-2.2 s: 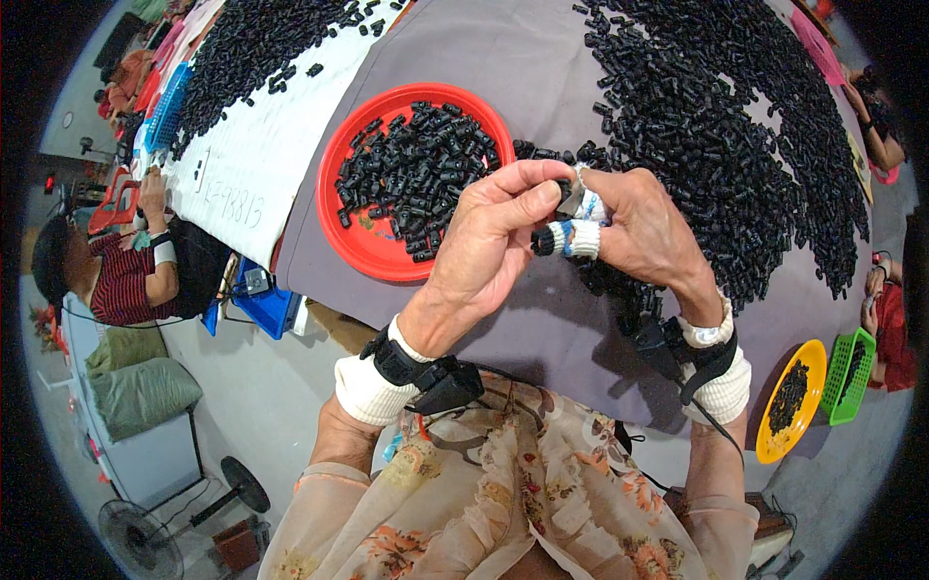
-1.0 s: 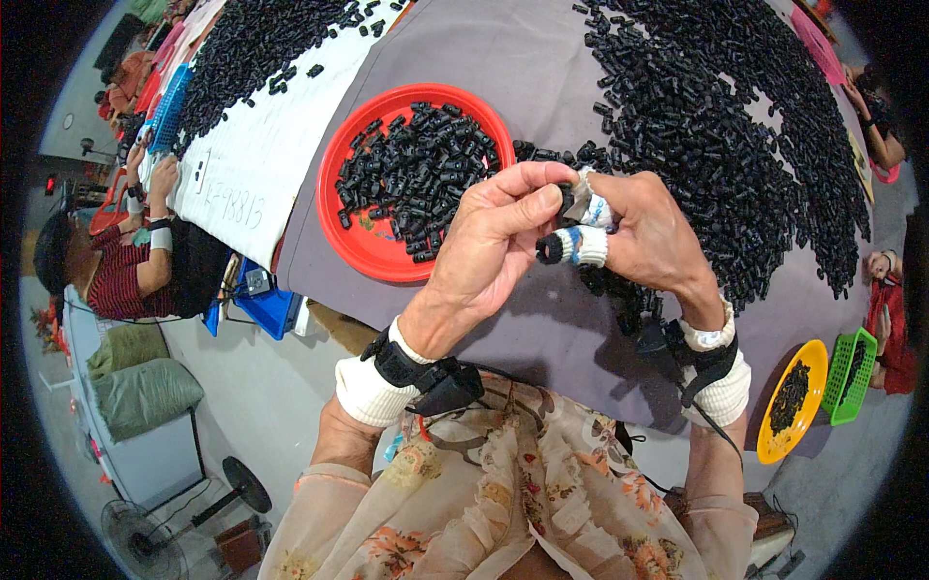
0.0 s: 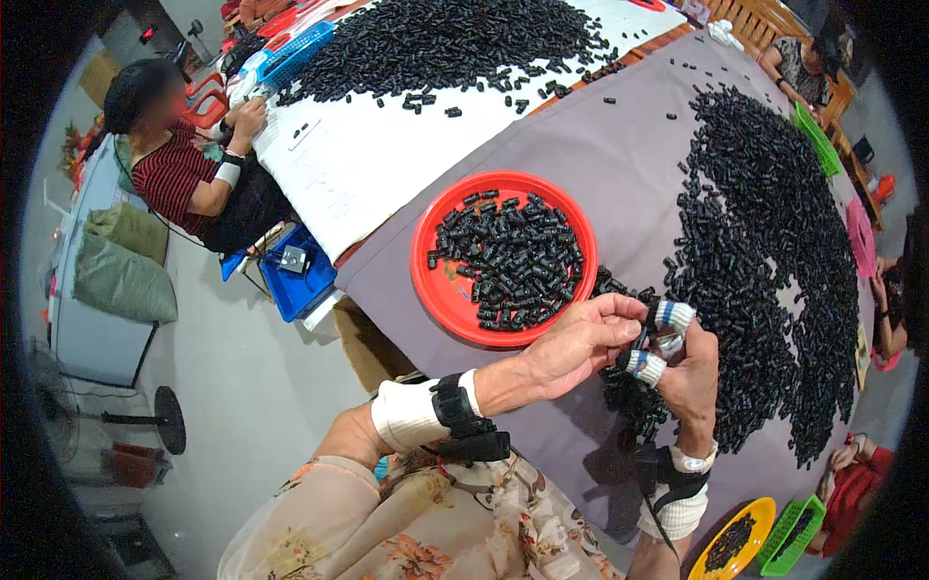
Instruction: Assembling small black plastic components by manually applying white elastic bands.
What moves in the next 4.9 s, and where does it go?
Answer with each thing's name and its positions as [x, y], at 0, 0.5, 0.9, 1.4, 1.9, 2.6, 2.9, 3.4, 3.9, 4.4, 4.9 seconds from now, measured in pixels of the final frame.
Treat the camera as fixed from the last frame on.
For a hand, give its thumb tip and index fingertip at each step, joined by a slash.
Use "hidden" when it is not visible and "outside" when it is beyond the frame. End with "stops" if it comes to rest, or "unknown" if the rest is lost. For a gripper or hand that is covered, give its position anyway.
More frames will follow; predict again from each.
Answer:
small black plastic cylinder: [643, 332] [634, 339] [614, 340] [609, 344] [611, 357] [622, 371] [626, 369] [631, 373] [639, 365] [639, 360] [646, 361]
small metal blade with cloth-wrapped handle: [666, 344] [653, 352] [635, 351] [630, 354] [636, 369] [646, 379] [653, 377] [659, 386] [669, 377] stops
left hand: [632, 326]/[642, 311] [626, 335]/[632, 317] [606, 337]/[611, 315] [595, 342]/[600, 328] [605, 355]/[612, 336] [612, 360]/[614, 352] [614, 362]/[620, 350] [619, 369]/[626, 357] [628, 360]/[638, 334] [630, 353]/[637, 328] [639, 352]/[649, 331]
right hand: [623, 358]/[647, 318] [607, 359]/[634, 328] [589, 360]/[613, 328] [584, 366]/[612, 335] [591, 378]/[613, 348] [602, 389]/[624, 354] [608, 385]/[629, 351] [616, 392]/[642, 360] [638, 369]/[642, 346] [637, 365]/[643, 345] [634, 373]/[653, 348]

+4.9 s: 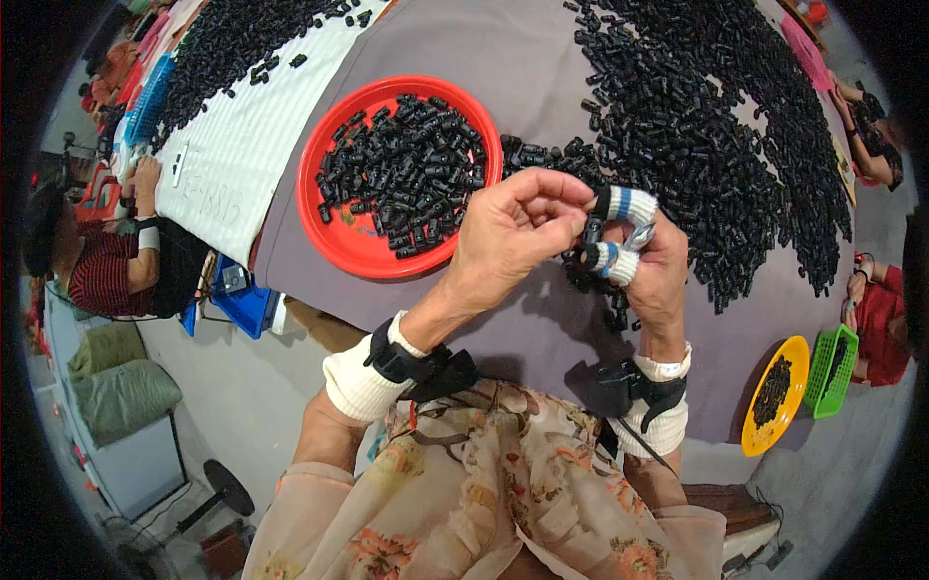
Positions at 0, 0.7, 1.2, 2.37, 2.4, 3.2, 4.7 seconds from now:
small metal blade with cloth-wrapped handle: [639, 236] [633, 233] [614, 225] [637, 222] [638, 222] [608, 211] [600, 223]
left hand: [576, 223]/[581, 192] [571, 210]/[579, 218] [566, 209]/[563, 205] [583, 206]/[603, 194] [585, 205]/[606, 192] [567, 198]/[590, 182] [574, 210]/[590, 196]
right hand: [583, 249]/[597, 211] [578, 245]/[595, 200] [563, 238]/[589, 195] [593, 257]/[614, 226] [592, 258]/[615, 231] [571, 256]/[602, 219] [573, 254]/[597, 233]

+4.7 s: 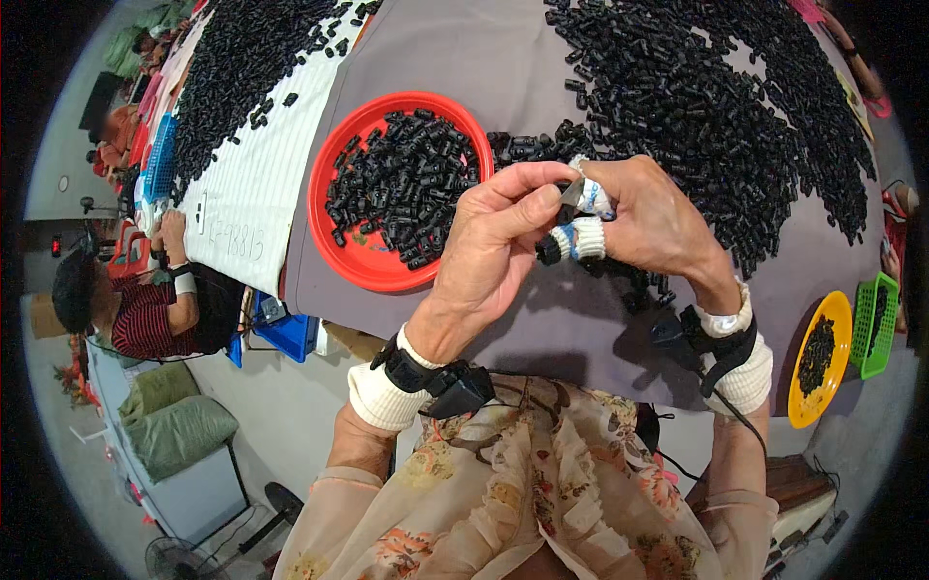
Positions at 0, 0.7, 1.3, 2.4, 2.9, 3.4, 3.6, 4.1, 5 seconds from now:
small metal blade with cloth-wrapped handle: [586, 196] [589, 184] [584, 195] [586, 183] [582, 189] [583, 194] [586, 199] [585, 205] [609, 188]
right hand: [562, 232]/[587, 207] [567, 230]/[582, 197] [562, 228]/[589, 201] [562, 228]/[589, 197] [555, 230]/[587, 202] [558, 230]/[582, 205] [567, 228]/[581, 208] [563, 241]/[581, 217] [571, 227]/[582, 167]

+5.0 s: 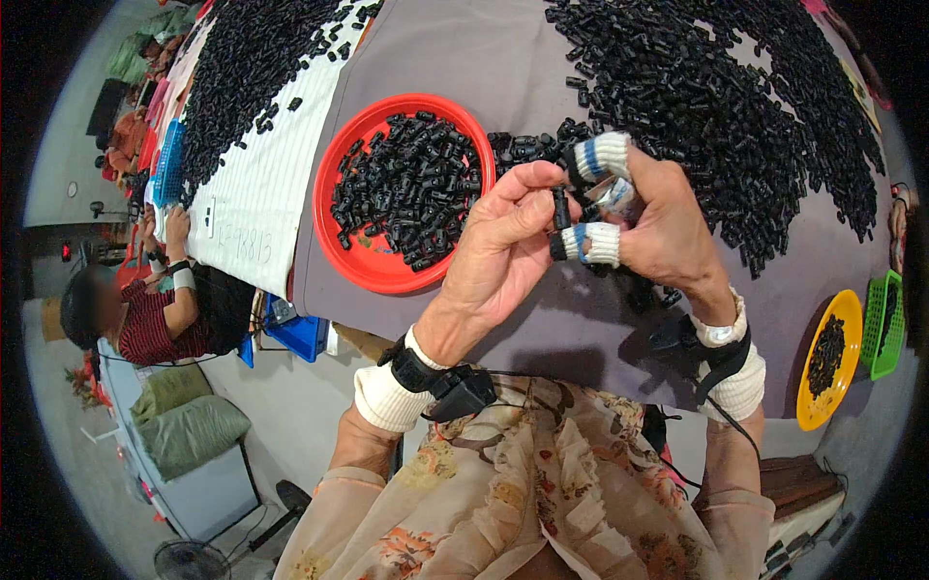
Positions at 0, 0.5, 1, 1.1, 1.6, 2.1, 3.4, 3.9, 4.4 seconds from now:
small black plastic cylinder: [560, 207] [555, 210] [551, 198] [555, 201] [558, 205] [559, 211] [558, 205] [555, 200] [553, 187]
small metal blade with cloth-wrapped handle: [610, 196] [591, 197] [595, 185] [590, 185] [584, 190] [578, 200] [582, 195] [608, 183] [613, 175]
left hand: [542, 197]/[555, 172] [546, 191]/[547, 166] [531, 190]/[546, 164] [536, 193]/[550, 167] [543, 193]/[556, 167] [543, 197]/[560, 176] [541, 193]/[554, 172] [537, 189]/[547, 161] [522, 183]/[553, 173]
right hand: [571, 236]/[582, 175] [559, 233]/[562, 180] [555, 228]/[575, 176] [557, 232]/[575, 184] [565, 231]/[587, 196] [551, 240]/[583, 208] [553, 242]/[587, 208] [573, 221]/[568, 162] [570, 199]/[576, 171]

